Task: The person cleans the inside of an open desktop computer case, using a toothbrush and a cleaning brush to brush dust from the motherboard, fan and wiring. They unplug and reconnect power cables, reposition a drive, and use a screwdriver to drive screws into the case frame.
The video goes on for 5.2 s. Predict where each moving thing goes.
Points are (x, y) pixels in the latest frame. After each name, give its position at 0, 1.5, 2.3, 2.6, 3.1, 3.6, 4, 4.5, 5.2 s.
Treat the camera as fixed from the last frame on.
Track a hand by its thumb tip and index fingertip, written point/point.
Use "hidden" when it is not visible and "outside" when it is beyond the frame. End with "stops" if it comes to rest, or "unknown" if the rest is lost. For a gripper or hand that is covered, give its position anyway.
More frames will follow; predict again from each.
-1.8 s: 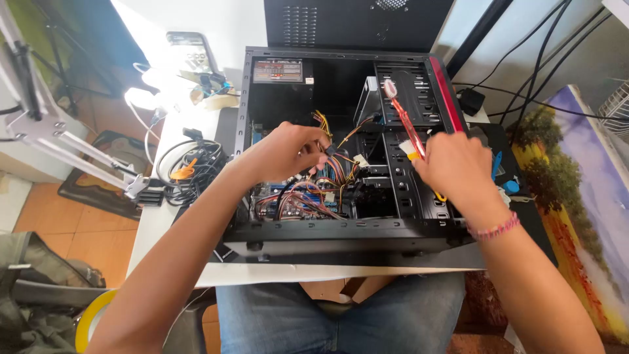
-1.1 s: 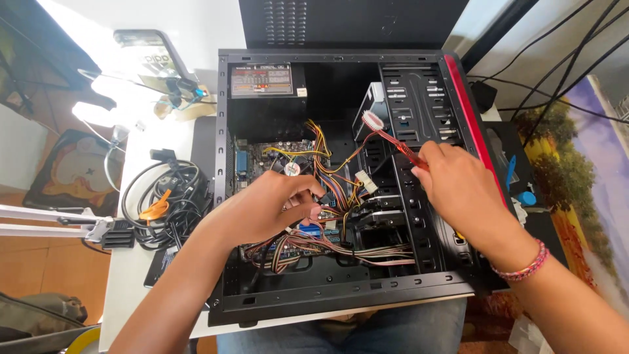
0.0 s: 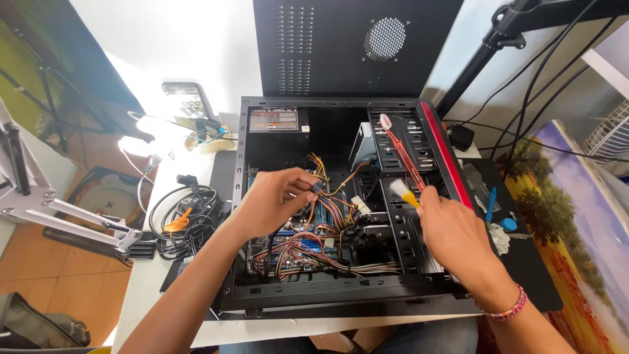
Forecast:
yellow cleaning brush: (413, 202) (335, 163) (335, 169) (334, 169) (337, 164) (338, 166) stops
right hand: (420, 209)/(432, 208) (340, 174)/(331, 168) (339, 177)/(331, 174) (339, 177)/(332, 172) (342, 173)/(337, 166) (341, 174)/(334, 167) (339, 178)/(332, 172) stops

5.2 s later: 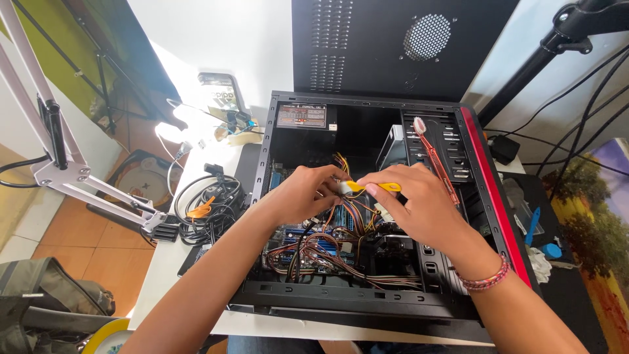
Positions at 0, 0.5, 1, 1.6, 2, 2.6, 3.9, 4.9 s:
yellow cleaning brush: (371, 187) (372, 185) (373, 183) (372, 191) (374, 190) (376, 178) (372, 188) (383, 181)
left hand: (337, 201)/(346, 178) (336, 200)/(344, 181) (336, 201)/(344, 179) (337, 204)/(347, 181) (341, 208)/(350, 179) (335, 188)/(339, 177) stops
right hand: (369, 191)/(362, 182) (370, 190)/(363, 181) (372, 186)/(365, 179) (371, 196)/(362, 188) (374, 194)/(366, 187) (380, 183)/(370, 175) (375, 192)/(366, 182) (385, 175)/(376, 174)

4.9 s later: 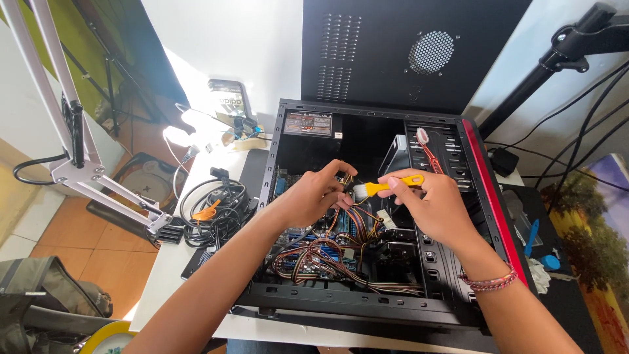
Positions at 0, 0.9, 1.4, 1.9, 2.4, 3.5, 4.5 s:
yellow cleaning brush: (387, 186) (388, 175) (388, 178) (380, 188) (380, 189) (461, 181) (447, 223)
multicolored power cable with black connector: (346, 187) (344, 188) (345, 189) (345, 196) (345, 196) (353, 199) (361, 219)
left hand: (336, 191)/(351, 173) (336, 192)/(352, 168) (337, 193)/(351, 166) (336, 195)/(351, 166) (336, 195)/(352, 165) (349, 213)/(353, 195) (344, 228)/(369, 216)
right hand: (390, 180)/(381, 179) (396, 172)/(378, 170) (392, 176)/(378, 175) (384, 188)/(374, 184) (383, 190)/(372, 187) (459, 187)/(455, 172) (445, 231)/(450, 218)

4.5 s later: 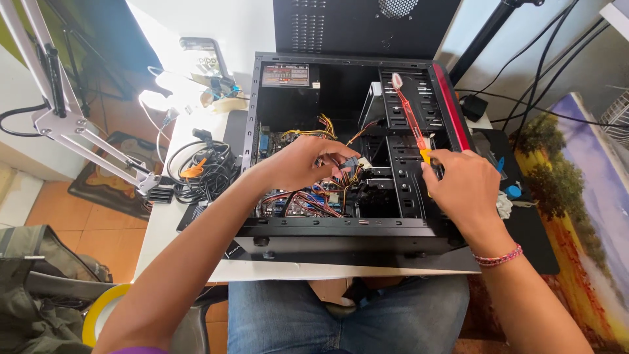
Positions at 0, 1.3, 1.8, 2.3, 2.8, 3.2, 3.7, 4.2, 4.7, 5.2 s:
multicolored power cable with black connector: (348, 165) hidden hidden hidden (334, 162) stops
black SATA cable with white label: (289, 201) (321, 164) (321, 176) (305, 173) (316, 186) (323, 192) (323, 190) (314, 165) (327, 149) (327, 151)
left hand: (333, 168)/(355, 155) (316, 200)/(300, 199) (293, 192)/(290, 186) (274, 214)/(270, 204) (271, 187)/(267, 194) (274, 200)/(265, 208) (268, 220)/(275, 206) (301, 206)/(296, 183) (308, 216)/(308, 214) (320, 217)/(319, 218)
right hand: (425, 166)/(430, 154) (322, 163)/(316, 171) (321, 181)/(312, 179) (306, 174)/(297, 175) (303, 185)/(292, 177) (313, 199)/(295, 186) (320, 202)/(302, 192) (315, 166)/(307, 166) (329, 134)/(324, 141) (323, 146)/(320, 139)

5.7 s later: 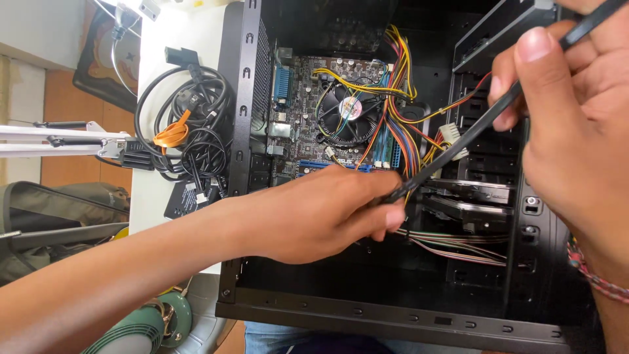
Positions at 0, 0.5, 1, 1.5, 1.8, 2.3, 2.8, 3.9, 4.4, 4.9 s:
black SATA cable with white label: (486, 120) (462, 91) (410, 103) (483, 39) (487, 69) (591, 114) outside (468, 22) outside (450, 90)
left hand: (398, 218)/(377, 220) (366, 124)/(375, 105) (425, 55)/(487, 36) (494, 60)/outside (484, 85)/outside (466, 223)/(460, 235) unknown
right hand: (533, 34)/(525, 7) (548, 82)/(476, 70) (451, 195)/(418, 100) (519, 100)/(507, 69) (506, 90)/outside outside unknown

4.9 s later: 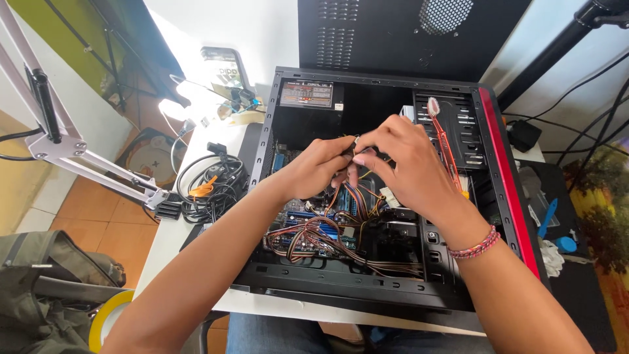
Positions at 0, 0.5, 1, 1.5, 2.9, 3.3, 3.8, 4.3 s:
black SATA cable with white label: (352, 150) (373, 139) (382, 138) (351, 124) (364, 134) (375, 141) (371, 141) (366, 139)
left hand: (349, 154)/(362, 160) (360, 146)/(377, 171) (370, 154)/(373, 178) (332, 114)/(351, 135) (367, 145)/(362, 148) (375, 155)/(376, 162) (371, 150)/(377, 160) (362, 140)/(377, 156)
right hand: (358, 160)/(362, 148) (387, 127)/(388, 121) (402, 114)/(402, 115) (361, 150)/(360, 139) (376, 148)/(378, 137) (389, 129)/(396, 113) (384, 128)/(368, 112) (373, 135)/(353, 130)

